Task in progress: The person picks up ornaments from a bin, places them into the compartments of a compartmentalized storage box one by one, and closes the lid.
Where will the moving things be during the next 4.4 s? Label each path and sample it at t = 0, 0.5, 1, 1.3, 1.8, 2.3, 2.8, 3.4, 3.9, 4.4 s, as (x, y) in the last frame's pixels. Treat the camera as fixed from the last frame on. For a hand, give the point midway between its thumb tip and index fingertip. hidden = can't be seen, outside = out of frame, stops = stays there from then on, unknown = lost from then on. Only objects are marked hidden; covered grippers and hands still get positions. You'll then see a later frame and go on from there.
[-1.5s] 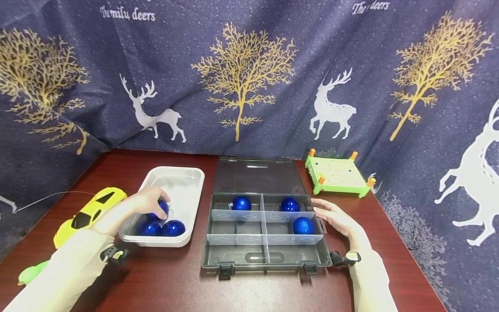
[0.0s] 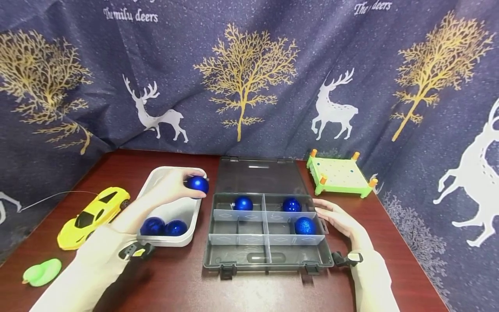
matte blue ball ornament: (198, 186) (238, 193) (269, 207) (280, 214) (282, 221) (282, 223) (281, 224) (281, 224) stops
left hand: (203, 185) (245, 192) (277, 207) (287, 215) (291, 225) (289, 227) (288, 228) (288, 230) (289, 230) (284, 227)

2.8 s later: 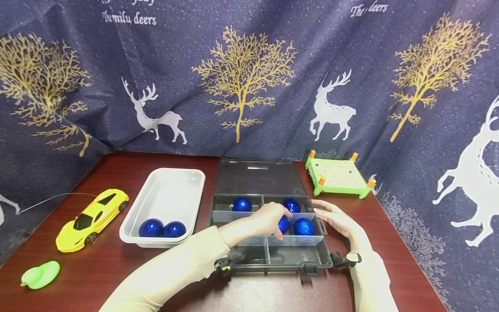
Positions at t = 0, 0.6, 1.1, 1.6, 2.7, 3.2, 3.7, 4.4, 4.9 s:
left hand: (287, 229) (287, 230) (287, 231) (282, 228) (212, 207) (189, 209) (182, 225) (180, 233) (180, 234)

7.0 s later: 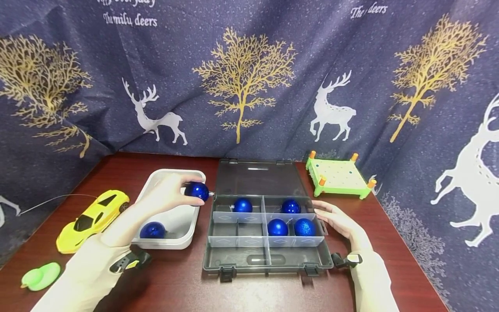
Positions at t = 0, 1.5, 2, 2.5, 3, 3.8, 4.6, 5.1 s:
shiny blue ball ornament: (196, 192) (250, 221) (251, 223) (253, 224) stops
left hand: (201, 192) (257, 225) (258, 227) (259, 227) (260, 227) (260, 228) (236, 214) (193, 204)

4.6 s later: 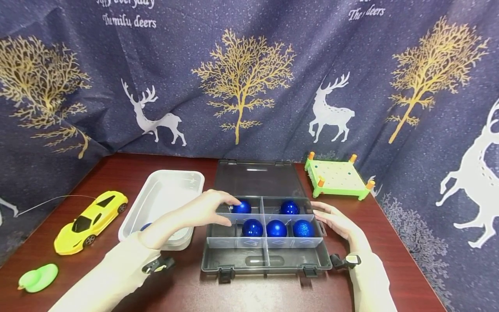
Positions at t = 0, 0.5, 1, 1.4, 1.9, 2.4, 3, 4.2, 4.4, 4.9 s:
shiny blue ball ornament: (147, 227) (147, 227) (147, 227) (147, 227) (153, 231) (153, 230) (156, 226) (192, 200) (202, 207) (218, 216)
left hand: (234, 215) (191, 205) (162, 221) (155, 228) (155, 233) (154, 235) (159, 230) (195, 201) (205, 207) (221, 218)

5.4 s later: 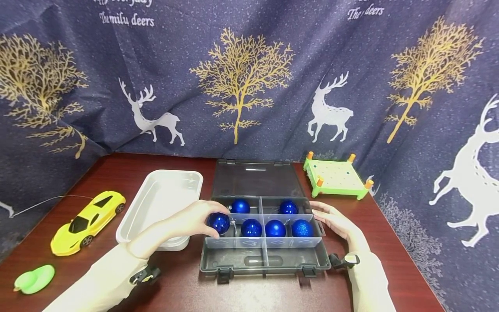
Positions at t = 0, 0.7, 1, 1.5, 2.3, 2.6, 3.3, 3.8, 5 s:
left hand: (223, 226) (223, 229) (223, 229) (223, 230) (224, 230) (225, 227) (223, 166) (225, 152) unknown

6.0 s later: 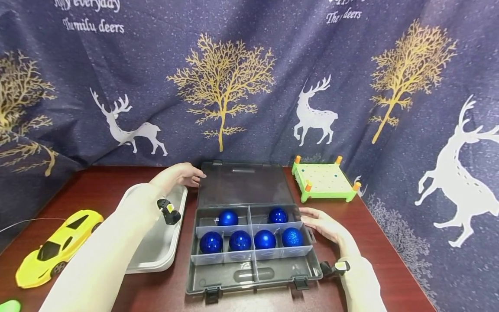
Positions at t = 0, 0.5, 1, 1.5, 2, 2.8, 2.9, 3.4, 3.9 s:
translucent gray storage box lid: (246, 184) (245, 177) (245, 174) (247, 172) (250, 184) (254, 212) (254, 215) (252, 230) (251, 235)
left hand: (201, 177) (199, 174) (197, 171) (192, 170) (191, 188) (188, 213) (189, 216) (189, 227) (190, 231)
right hand: (300, 216) (299, 216) (299, 216) (299, 216) (301, 213) (305, 210) (306, 207) (306, 215) (306, 219)

